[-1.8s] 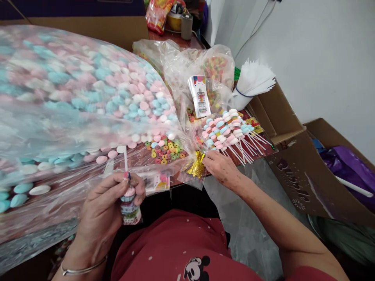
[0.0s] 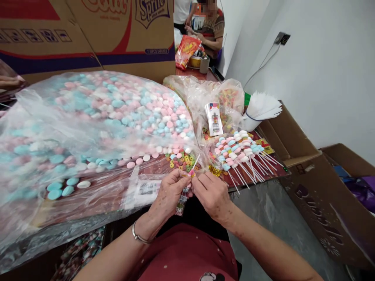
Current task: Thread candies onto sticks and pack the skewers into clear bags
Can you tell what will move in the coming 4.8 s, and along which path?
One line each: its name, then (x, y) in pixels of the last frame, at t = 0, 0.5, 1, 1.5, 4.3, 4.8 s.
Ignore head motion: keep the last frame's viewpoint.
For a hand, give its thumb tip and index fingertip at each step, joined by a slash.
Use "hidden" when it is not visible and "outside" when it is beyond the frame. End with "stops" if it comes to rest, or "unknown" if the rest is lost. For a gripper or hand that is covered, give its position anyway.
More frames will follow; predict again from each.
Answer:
candy skewer wrapped in a clear bag: (184, 194) (178, 211) (182, 188) (187, 162) hidden outside
left hand: (193, 177)/(188, 182) (198, 203)/(197, 203) (194, 187)/(197, 189) (182, 147)/(196, 166) unknown
right hand: (193, 184)/(192, 187) (192, 198)/(195, 198) (199, 182)/(197, 186) (198, 157)/(195, 166) (206, 98)/(204, 99) unknown

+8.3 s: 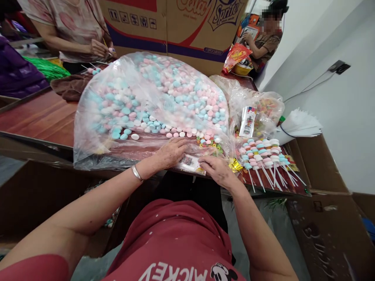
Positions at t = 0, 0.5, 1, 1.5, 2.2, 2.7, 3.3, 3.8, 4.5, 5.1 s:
small clear printed bag: hidden hidden hidden hidden hidden hidden (188, 163) (202, 165) (212, 192) (202, 208)
left hand: (184, 153)/(189, 151) (182, 146)/(185, 146) (187, 161)/(197, 163) (186, 162)/(194, 164) (188, 161)/(193, 162) (188, 162)/(192, 163) (186, 159)/(191, 161) (199, 162)/(200, 161) (208, 194)/(206, 196) (208, 197)/(207, 199)
right hand: (200, 163)/(196, 164) (200, 159)/(198, 162) (198, 161)/(197, 162) (198, 162)/(197, 161) (202, 162)/(198, 161) (279, 68)/(269, 73) (202, 160)/(199, 161) (214, 164)/(211, 167) (219, 191)/(215, 193) (223, 194)/(219, 202)

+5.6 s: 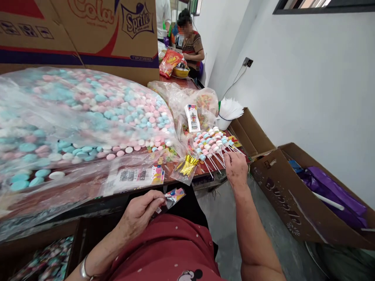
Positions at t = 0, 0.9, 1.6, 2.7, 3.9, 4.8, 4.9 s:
small clear printed bag: (169, 200) (143, 199) (139, 199) (140, 201) (148, 223) stops
pink and white candy skewer: hidden (194, 162) (182, 177) (173, 184) (167, 196) (164, 203) (162, 204)
left hand: (162, 199)/(165, 205) (148, 187)/(151, 193) (149, 188)/(146, 200) (151, 189)/(147, 197) (168, 209)/(170, 202) (162, 221)/(159, 214) (163, 220)/(161, 212)
right hand: (226, 154)/(223, 156) (216, 166)/(211, 165) (207, 171)/(199, 171) (195, 173)/(191, 176) (183, 175)/(191, 181) (182, 181)/(190, 186) (180, 185)/(187, 189)

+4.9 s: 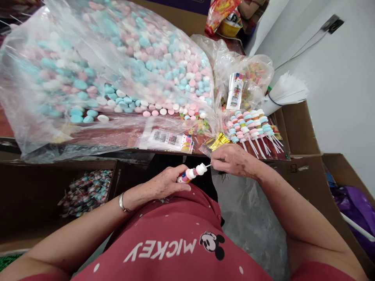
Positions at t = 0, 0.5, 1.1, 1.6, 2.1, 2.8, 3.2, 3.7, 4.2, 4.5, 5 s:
small clear printed bag: (175, 186) (178, 191) (169, 195) (171, 187) (175, 191) (180, 180) (184, 178) (184, 171) (183, 181) (182, 184) (177, 185)
pink and white candy skewer: (192, 173) (200, 171) (192, 174) (193, 168) (193, 175) (191, 174) (190, 173) (191, 168) (190, 174) (188, 177) (179, 184)
left hand: (190, 188)/(187, 180) (211, 186)/(207, 170) (190, 198)/(190, 186) (195, 188)/(187, 177) (198, 191)/(198, 175) (188, 195)/(189, 184) (196, 189)/(187, 178) (195, 181)/(188, 175) (196, 192)/(190, 180) (200, 191)/(199, 178) (203, 181)/(196, 176)
right hand: (213, 163)/(220, 168) (211, 156)/(219, 163) (214, 151)/(218, 158) (214, 150)/(224, 159) (210, 160)/(215, 167) (212, 152)/(219, 160) (202, 158)/(210, 164) (208, 154)/(214, 160) (201, 160)/(208, 163) (192, 169)/(200, 169) (188, 167)/(193, 169)

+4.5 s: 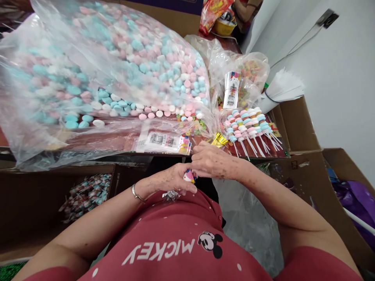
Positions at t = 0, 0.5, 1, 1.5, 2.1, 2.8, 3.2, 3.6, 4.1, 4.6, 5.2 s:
small clear printed bag: (180, 186) (175, 187) (176, 179) (180, 167) (185, 178) (174, 194) (167, 167) (168, 150) (168, 151) (166, 149) (164, 148)
pink and white candy skewer: (186, 179) (177, 186) (178, 178) (181, 165) (187, 175) (177, 191) (169, 164) (170, 145) (169, 147) (167, 145) (166, 143)
left hand: (198, 192)/(197, 179) (201, 182)/(194, 178) (192, 164)/(189, 174) (188, 152)/(186, 164) (194, 163)/(187, 166) (195, 185)/(190, 194) (186, 149)/(179, 162) (183, 134)/(174, 140) (180, 134)/(172, 140) (178, 132)/(172, 141) (176, 133)/(170, 141)
right hand: (190, 170)/(198, 170) (185, 169)/(191, 170) (188, 163)/(193, 166) (186, 162)/(190, 133) (194, 165)/(196, 159) (196, 181)/(190, 182) (218, 145)/(212, 138) (285, 92)/(284, 88) (225, 137)/(219, 138) (222, 140)/(220, 142) (222, 138)/(221, 141)

